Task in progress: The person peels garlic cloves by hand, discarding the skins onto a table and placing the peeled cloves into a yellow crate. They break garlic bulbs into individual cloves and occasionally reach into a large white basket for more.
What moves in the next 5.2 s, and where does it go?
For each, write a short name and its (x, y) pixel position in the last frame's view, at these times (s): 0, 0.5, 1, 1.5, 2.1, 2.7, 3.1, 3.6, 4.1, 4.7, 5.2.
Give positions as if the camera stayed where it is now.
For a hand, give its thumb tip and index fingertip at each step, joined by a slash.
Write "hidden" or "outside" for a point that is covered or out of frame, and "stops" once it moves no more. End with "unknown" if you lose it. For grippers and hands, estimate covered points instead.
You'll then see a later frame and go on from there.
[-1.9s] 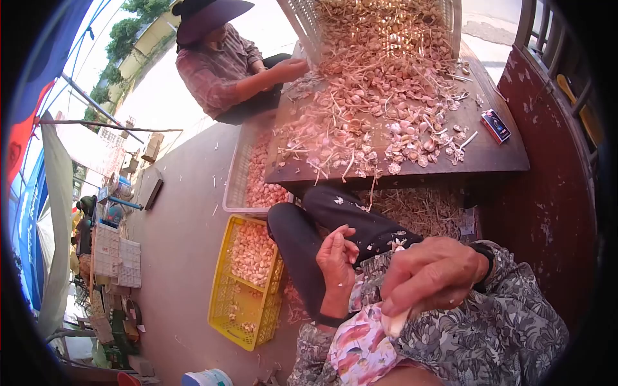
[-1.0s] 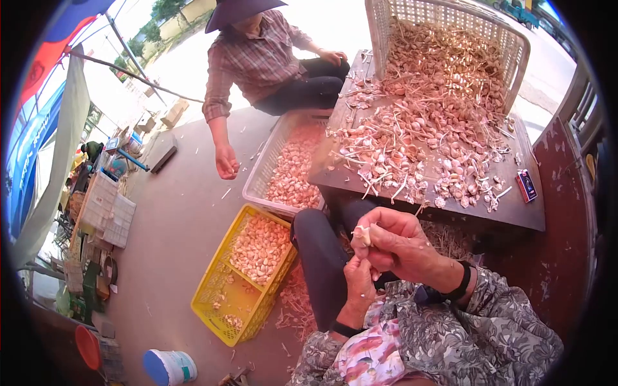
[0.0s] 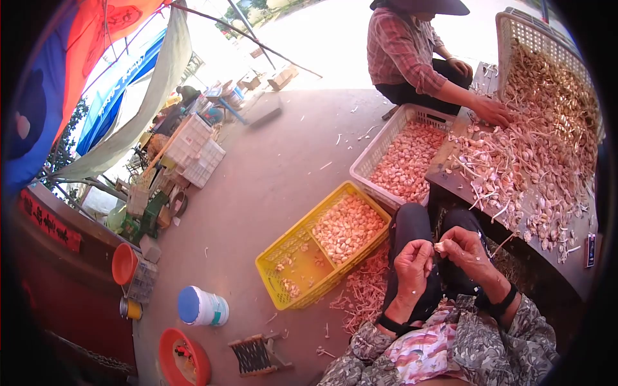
handful of garlic cloves: hidden hidden hidden hidden (531, 272) (521, 261) (512, 255) (511, 255) (503, 256) (504, 262) (505, 269)
pale garlic clove: hidden hidden hidden hidden hidden hidden hidden hidden hidden (572, 204) (591, 244)
left hand: (426, 245)/(429, 246) (440, 246)/(443, 246) (433, 232)/(435, 229) (437, 239)/(435, 231) (528, 270)/(527, 268) (520, 258)/(522, 261) (510, 249)/(514, 252) (508, 250)/(514, 251) (501, 247)/(509, 248) (503, 253)/(510, 255) (503, 261)/(511, 263)
right hand: (446, 243)/(446, 244) (458, 139)/(463, 128) (567, 217)/(568, 218) (559, 230)/(560, 232) (537, 275)/(542, 276) (550, 263)/(548, 267) (558, 221)/(559, 212) (561, 218)/(558, 221) (555, 189)/(555, 186) (575, 206)/(572, 203) unknown

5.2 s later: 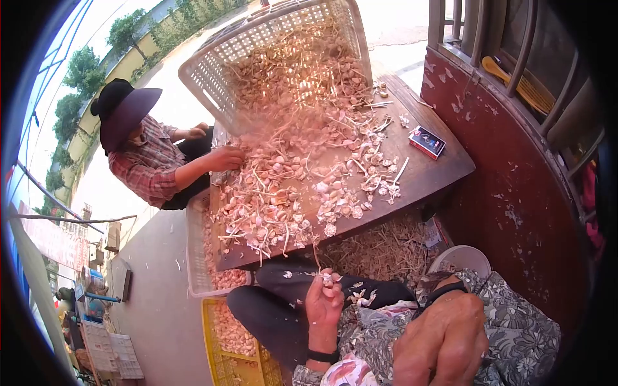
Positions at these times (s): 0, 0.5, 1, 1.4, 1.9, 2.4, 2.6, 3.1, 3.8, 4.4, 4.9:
handful of garlic cloves: (327, 280) (326, 279) (322, 277) (323, 278) hidden hidden hidden hidden (310, 297) (307, 293) (307, 292)
pale garlic clove: (356, 219) (433, 320) hidden hidden hidden hidden hidden hidden hidden hidden hidden
left hand: (318, 278)/(328, 271) (316, 276)/(327, 270) (313, 275)/(323, 267) (314, 276)/(325, 269) (315, 278)/(327, 270) (315, 291)/(323, 283) (313, 294)/(321, 289) (304, 297)/(309, 290) (300, 289)/(309, 279) (294, 282)/(304, 273) (295, 281)/(305, 273)
right hand: outside (456, 283)/(430, 292) (356, 152)/(368, 153) (349, 148)/(362, 150) (332, 218)/(345, 221) (321, 275)/(337, 277) (323, 276)/(338, 278) (336, 265)/(352, 277) (319, 301)/(312, 295) (349, 166)/(348, 160) (342, 141)/(341, 145)

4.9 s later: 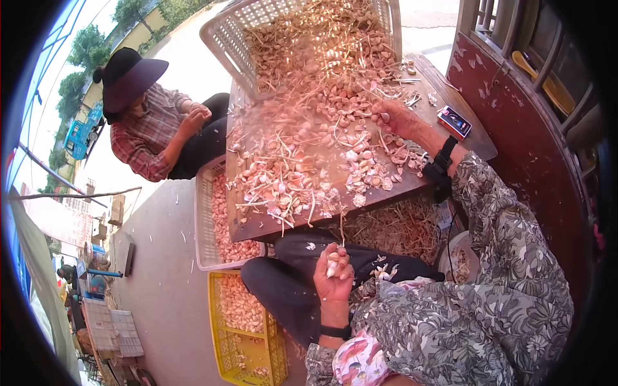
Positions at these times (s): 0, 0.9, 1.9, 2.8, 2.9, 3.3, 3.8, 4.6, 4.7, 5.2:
right hand: (377, 111)/(375, 115) (369, 101)/(371, 107) (354, 120)/(357, 112) (345, 92)/(347, 99) (339, 99)/(342, 106) (320, 121)/(320, 113) (334, 125)/(334, 117) (328, 124)/(329, 116) (326, 121)/(329, 119) (327, 159)/(332, 174)

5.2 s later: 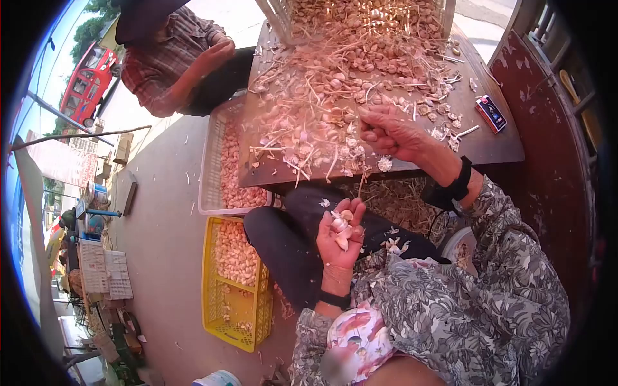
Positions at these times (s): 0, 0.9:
handful of garlic cloves: (342, 228) (304, 243)
left hand: (326, 213)/(346, 202) (289, 225)/(293, 217)
right hand: (365, 112)/(367, 129) (303, 231)/(297, 223)

